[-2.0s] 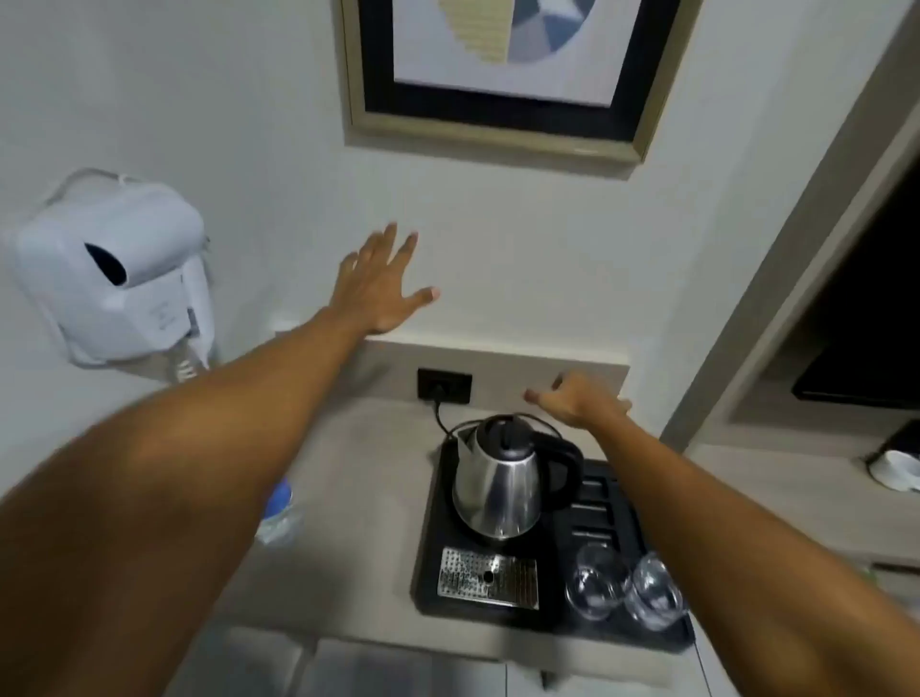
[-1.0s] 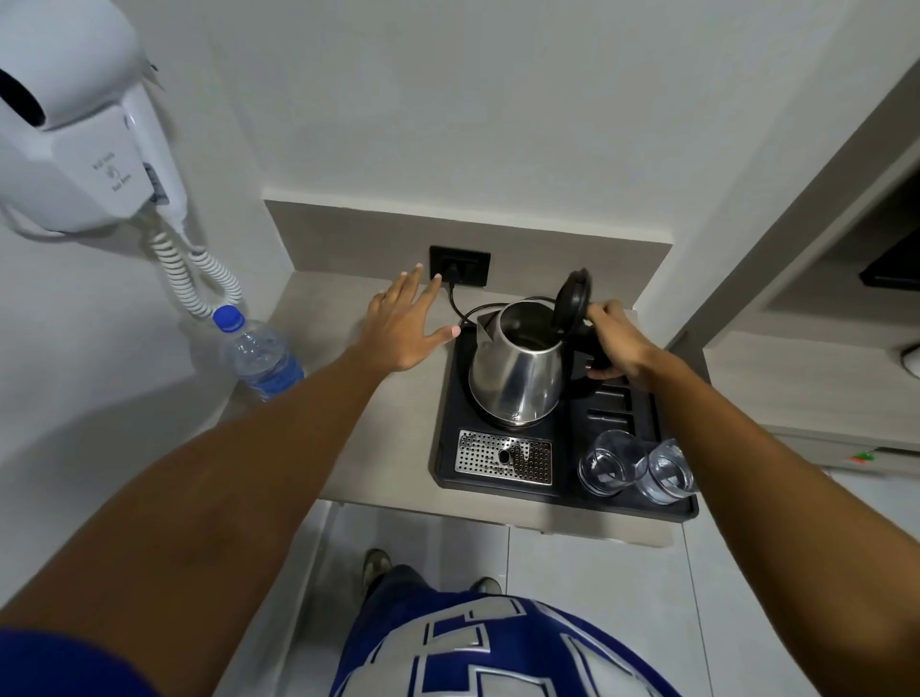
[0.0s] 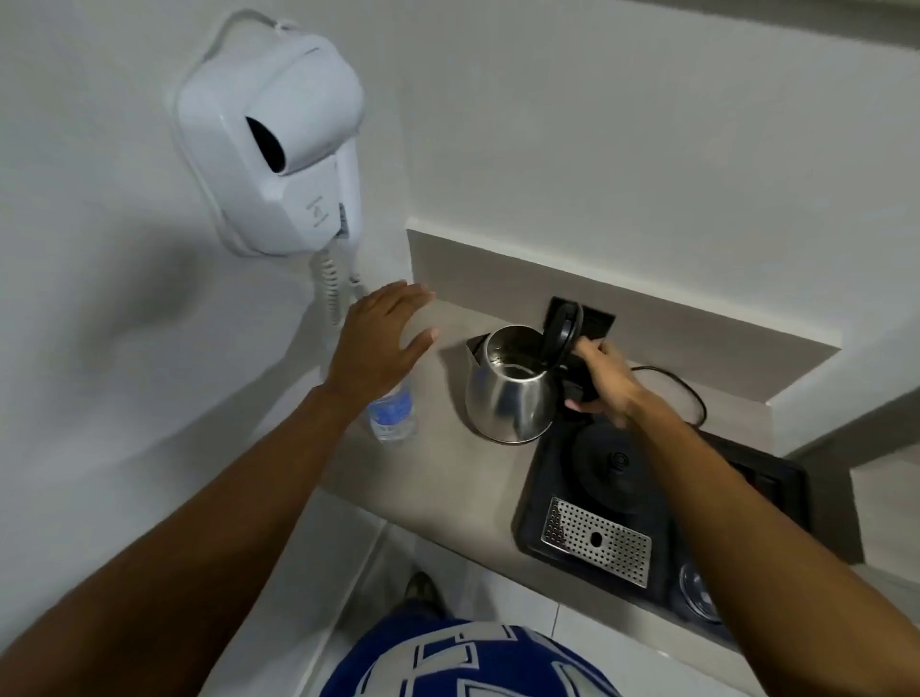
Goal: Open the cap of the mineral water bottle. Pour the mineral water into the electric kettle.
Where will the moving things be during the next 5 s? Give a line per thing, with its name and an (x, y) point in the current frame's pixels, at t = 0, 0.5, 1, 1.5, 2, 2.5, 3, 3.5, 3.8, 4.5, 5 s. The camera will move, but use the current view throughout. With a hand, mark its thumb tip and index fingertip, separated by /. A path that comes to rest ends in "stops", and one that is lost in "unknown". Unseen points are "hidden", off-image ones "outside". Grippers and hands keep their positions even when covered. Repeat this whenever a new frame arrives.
stainless steel electric kettle: (513, 385) (485, 382) stops
clear water bottle with blue label: (391, 411) (391, 411) (391, 411) (391, 411) (384, 379) (402, 382) (409, 401) (409, 400) (407, 399) (405, 399) (419, 381)
blue bottle cap: (367, 346) (365, 344) (452, 472) (443, 472) stops
left hand: (434, 328)/(427, 293) (374, 351)/(372, 331) (457, 481)/(460, 465) (432, 458)/(397, 441) (407, 399)/(395, 361) (434, 390)/(412, 349) (441, 407)/(423, 379) (438, 406)/(418, 381) (436, 405)/(414, 379) (433, 405)/(414, 376) (438, 406)/(423, 358)
right hand: (564, 337)/(571, 355) (530, 345)/(541, 361) (533, 347)/(542, 363) (537, 352)/(544, 363) stops

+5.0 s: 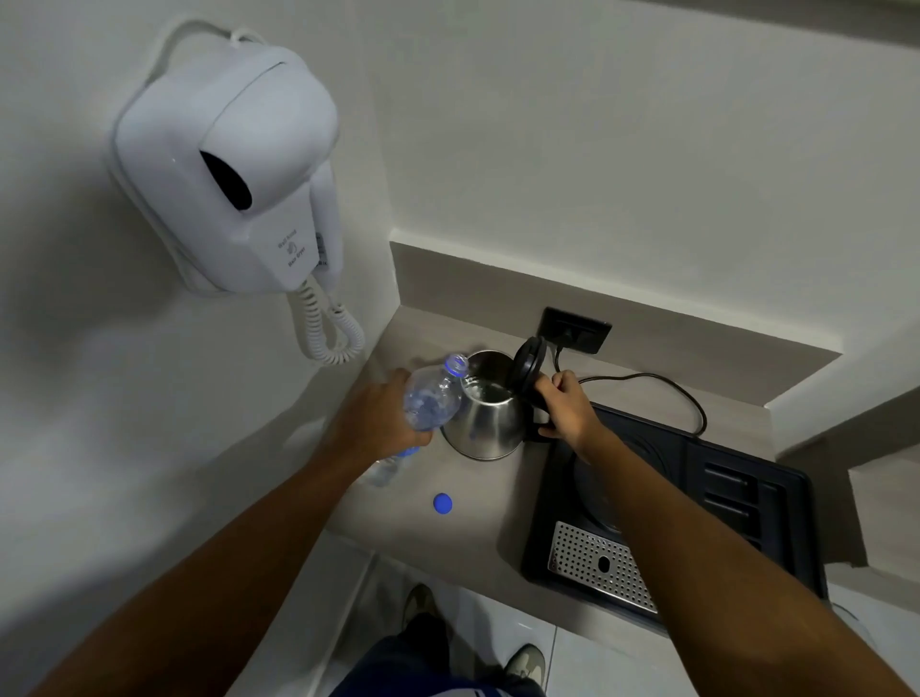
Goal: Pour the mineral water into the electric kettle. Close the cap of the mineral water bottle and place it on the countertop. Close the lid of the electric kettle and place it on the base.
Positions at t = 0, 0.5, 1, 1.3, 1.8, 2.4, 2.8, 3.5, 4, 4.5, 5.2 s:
stainless steel electric kettle: (489, 407) (483, 406) (483, 405) (482, 407) (482, 408) (482, 407) (484, 406) (533, 407) (646, 470) (657, 480) (660, 483)
clear water bottle with blue label: (414, 417) (375, 432) (374, 433) (374, 433) (374, 433) (381, 436) (367, 420) stops
blue bottle cap: (443, 503) (443, 503) (444, 497) (444, 491) (361, 391) stops
left hand: (435, 439)/(416, 386) (403, 475)/(364, 438) (440, 519)/(461, 491) (438, 489)/(445, 466) (355, 401)/(352, 376) (371, 401)/(365, 374) (440, 395)/(439, 362) (534, 395)/(540, 371) (655, 447)/(661, 434) (665, 455)/(665, 430) (668, 459)/(663, 428)
right hand: (533, 373)/(550, 390) (533, 372)/(546, 389) (535, 376)/(544, 384) (534, 376)/(544, 387) (533, 373)/(543, 389) (527, 368)/(539, 388) (479, 368)/(526, 384) (588, 413)/(599, 395) (714, 477)/(722, 459) (760, 463)/(735, 460) (755, 459)/(755, 458)

